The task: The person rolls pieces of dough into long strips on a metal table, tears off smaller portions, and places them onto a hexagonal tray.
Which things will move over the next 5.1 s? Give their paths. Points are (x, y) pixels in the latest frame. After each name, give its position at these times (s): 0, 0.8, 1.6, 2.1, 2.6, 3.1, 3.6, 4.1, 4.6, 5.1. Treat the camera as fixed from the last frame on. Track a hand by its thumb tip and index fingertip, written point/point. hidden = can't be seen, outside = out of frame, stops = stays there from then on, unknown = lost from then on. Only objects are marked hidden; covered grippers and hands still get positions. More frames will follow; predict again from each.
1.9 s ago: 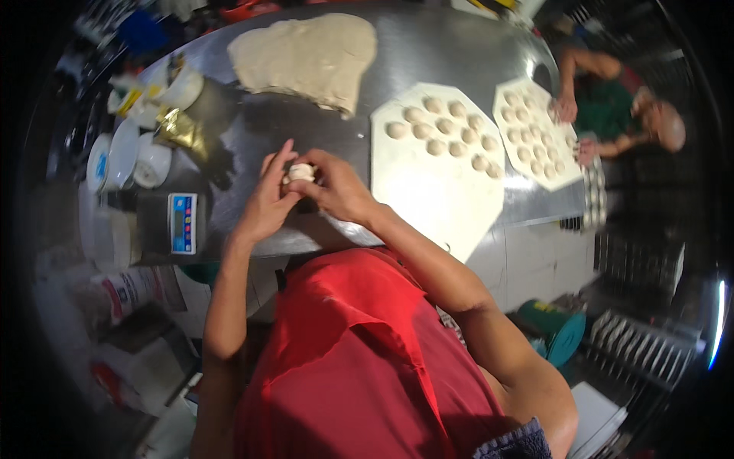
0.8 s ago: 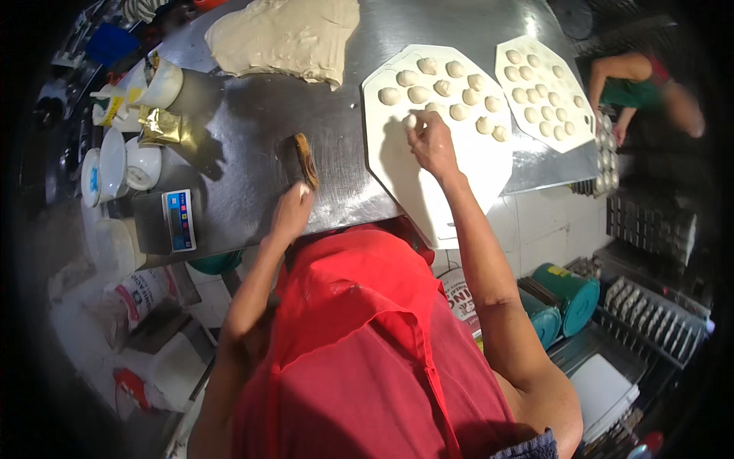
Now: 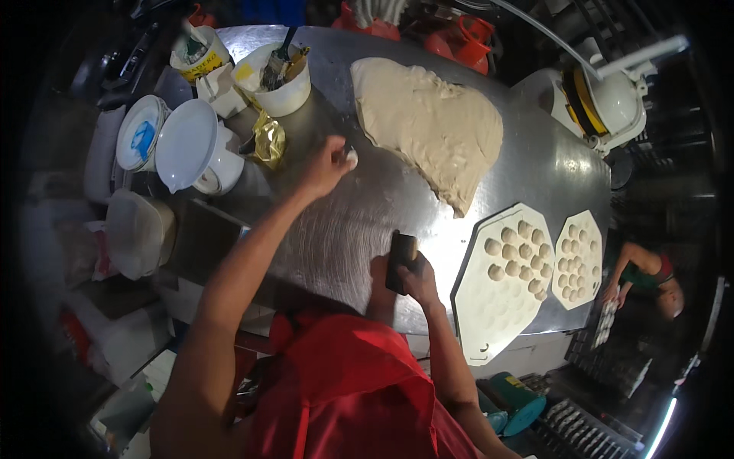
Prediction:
dough scraper with wooden handle: (401, 262) hidden (419, 157) (418, 184) (441, 185) (337, 81) (335, 150) stops
long dough strip: hidden hidden (342, 211) (342, 236) (343, 226) (349, 238) (351, 235) (345, 231) (350, 236) (351, 243)
small dough scrap: (351, 157) (363, 75) hidden hidden hidden hidden hidden hidden hidden hidden
left hand: (352, 161)/(341, 140) (368, 82)/(363, 79) (333, 231)/(327, 210) (321, 266)/(310, 250) (314, 251)/(309, 228) (319, 260)/(319, 236) (327, 261)/(326, 237) (318, 253)/(317, 230) (321, 261)/(320, 239) (322, 266)/(321, 244)
right hand: (397, 265)/(411, 250) (367, 57)/(363, 37) (421, 168)/(427, 136) (424, 205)/(433, 166) (459, 197)/(461, 186) (342, 100)/(347, 90) (330, 125)/(344, 103) (279, 102)/(278, 94) (386, 115)/(373, 99) (384, 75)/(387, 62)

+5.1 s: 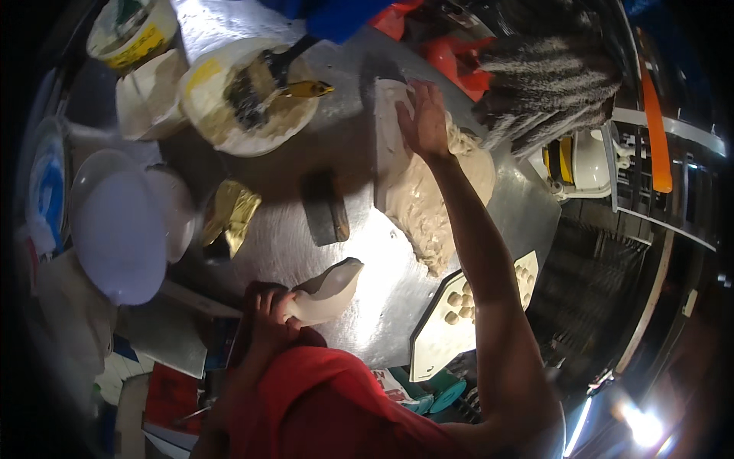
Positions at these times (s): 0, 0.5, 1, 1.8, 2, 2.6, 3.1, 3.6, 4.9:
long dough strip: (325, 295) (322, 288) (318, 289) (336, 324) (343, 301) (337, 326) (346, 298) (338, 316) (334, 325)
left hand: (294, 318)/(291, 294) (293, 313)/(292, 289) (306, 308)/(309, 284) (323, 323)/(322, 306) (335, 268)/(328, 243) (317, 336)/(322, 319) (363, 269)/(361, 243) (346, 323)/(352, 306) (359, 312)/(360, 290)
right hand: (401, 107)/(410, 89) (390, 233)/(418, 209) (326, 291)/(326, 266) (329, 331)/(334, 312) (339, 280)/(358, 253) (331, 337)/(349, 319) (368, 281)/(383, 260) (391, 328)/(402, 320) (363, 316)/(380, 296)

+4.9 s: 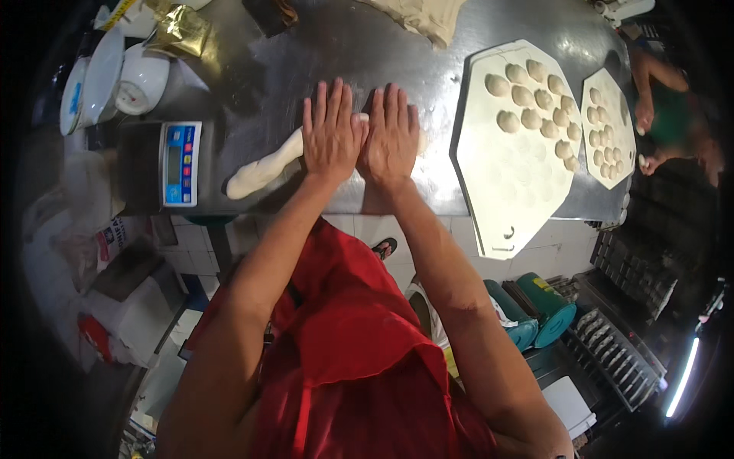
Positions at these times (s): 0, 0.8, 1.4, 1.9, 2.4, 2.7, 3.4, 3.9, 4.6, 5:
long dough strip: (325, 140) (317, 143) (329, 101) (338, 98) (329, 126) (328, 135) (375, 167) (359, 168) (358, 163) (373, 160)
small dough ball: hidden hidden hidden hidden hidden hidden hidden (498, 174) (495, 120) (491, 113)
left hand: (357, 117)/(345, 84) (365, 166)/(366, 134) (404, 47)/(385, 17) (398, 53)/(390, 24) (384, 133)/(380, 97) (354, 167)/(369, 130) (458, 157)/(452, 147) (461, 180)/(449, 172) (425, 145)/(430, 116) (439, 156)/(440, 142)
right hand: (362, 120)/(380, 90) (383, 165)/(395, 133) (414, 52)/(441, 29) (402, 55)/(434, 23) (398, 127)/(404, 95) (420, 167)/(424, 140) (469, 162)/(472, 144) (476, 154)/(477, 165) (481, 119)/(490, 108) (471, 139)/(473, 134)

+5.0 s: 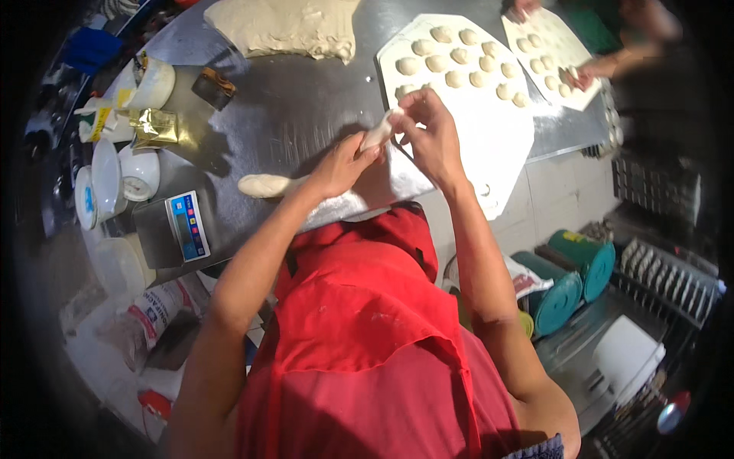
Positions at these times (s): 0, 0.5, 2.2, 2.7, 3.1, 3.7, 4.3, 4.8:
long dough strip: (321, 174) (290, 187) (307, 177) (299, 181) (326, 166) (342, 154) (371, 153) (356, 148)
small dough ball: hidden (373, 166) (421, 124) stops
small dough ball: hidden hidden hidden (413, 141) (463, 116) (463, 105) stops
small dough ball: hidden hidden hidden hidden hidden hidden (471, 124) (483, 105)
left hand: (375, 150)/(376, 139) (384, 164)/(381, 157) (356, 163)/(357, 130) (384, 162)/(379, 158) (387, 147)/(383, 133) (367, 161)/(365, 152) (409, 140)/(404, 128) (391, 138)/(391, 115)
right hand: (386, 124)/(391, 120) (362, 157)/(373, 161) (428, 128)/(441, 117) (384, 133)/(402, 139) (451, 121)/(461, 109) (383, 130)/(391, 126) (456, 126)/(468, 113) (403, 132)/(409, 122)

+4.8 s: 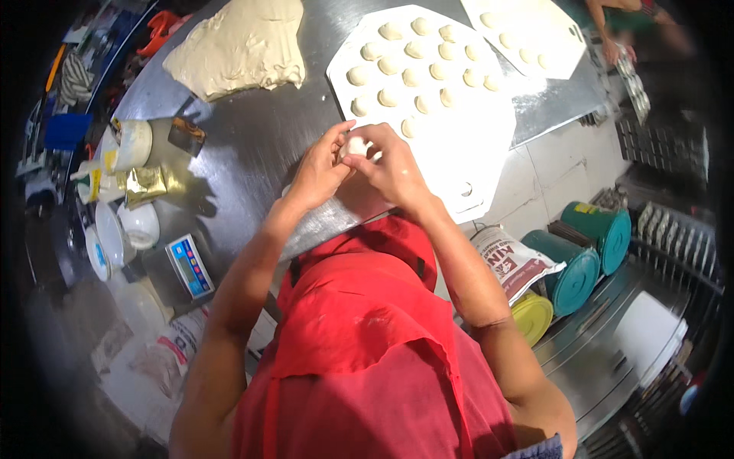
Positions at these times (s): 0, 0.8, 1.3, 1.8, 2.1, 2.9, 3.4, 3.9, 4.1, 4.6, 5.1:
long dough strip: (321, 172) (366, 145) (340, 157) (309, 230) (343, 194) (324, 175) (313, 164) (300, 154) (302, 165) (318, 210) (365, 203)
small dough ball: (357, 146) (472, 111) stops
small dough ball: hidden hidden hidden (304, 212) (450, 125) stops
small dough ball: hidden hidden hidden hidden hidden (397, 169) (470, 147) stops
left hand: (353, 156)/(352, 130) (372, 152)/(372, 129) (351, 163)/(355, 149) (356, 178)/(364, 163) (363, 169)/(363, 148) (386, 192)/(374, 192) (309, 176)/(309, 158) (315, 110)/(295, 85) (327, 139)/(309, 111) (322, 219)/(324, 205) (383, 219)/(371, 216)
right hand: (362, 148)/(369, 134) (468, 118)/(477, 107) (352, 150)/(356, 136) (309, 193)/(316, 176) (441, 134)/(453, 123) (387, 160)/(394, 165) (470, 151)/(480, 138) (482, 196)/(490, 182) (450, 203)/(453, 190) (316, 223)/(329, 204) (377, 190)/(394, 189)

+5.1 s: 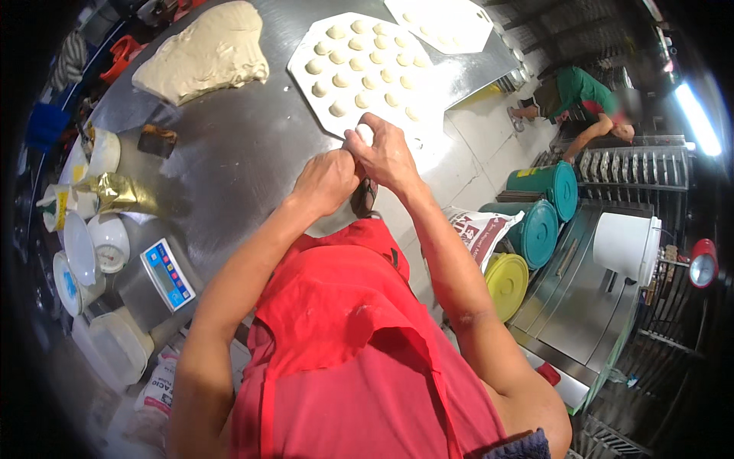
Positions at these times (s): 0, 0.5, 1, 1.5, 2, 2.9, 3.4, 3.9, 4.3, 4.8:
long dough strip: (334, 165) (364, 162) (377, 131) (368, 143) (362, 152) (352, 155) (347, 156) (348, 138) (324, 175) (302, 213)
small dough ball: (364, 134) (428, 97) (423, 91) stops
small dough ball: hidden hidden hidden (363, 132) (419, 77) (425, 73) stops
small dough ball: hidden hidden hidden hidden hidden (375, 149) (381, 131) hidden hidden hidden
small dough ball: hidden hidden hidden hidden hidden hidden hidden hidden (366, 133) (366, 117)
left hand: (354, 170)/(342, 173) (364, 152)/(363, 140) (385, 136)/(387, 145) (377, 128)/(373, 123) (368, 147)/(356, 130) (361, 163)/(355, 169) (351, 162)/(343, 152) (350, 158)/(353, 155) (352, 166)/(346, 159) (305, 213)/(305, 215)
right hand: (348, 131)/(360, 135) (425, 100)/(425, 91) (388, 105)/(388, 108) (356, 119)/(365, 111) (418, 82)/(422, 77) (352, 138)/(363, 146) (393, 123)/(390, 114) (361, 127)/(356, 122) (345, 131)/(357, 129) (369, 120)/(367, 106)

